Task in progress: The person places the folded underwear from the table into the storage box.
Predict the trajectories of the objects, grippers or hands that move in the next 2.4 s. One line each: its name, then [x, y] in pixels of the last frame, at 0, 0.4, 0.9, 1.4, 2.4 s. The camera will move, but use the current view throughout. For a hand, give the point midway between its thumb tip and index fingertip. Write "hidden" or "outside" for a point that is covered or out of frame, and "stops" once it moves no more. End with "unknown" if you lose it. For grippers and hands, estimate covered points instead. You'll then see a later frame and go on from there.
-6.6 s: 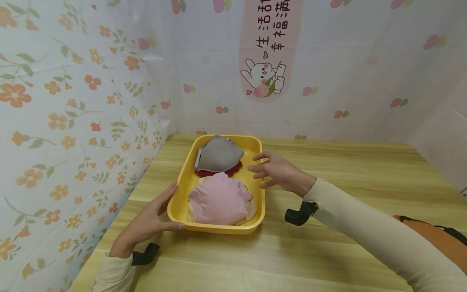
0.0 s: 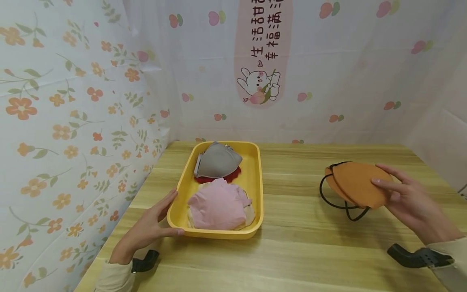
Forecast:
folded orange bra with black straps: [354, 186] [332, 179] [312, 175] [287, 166] [246, 172]

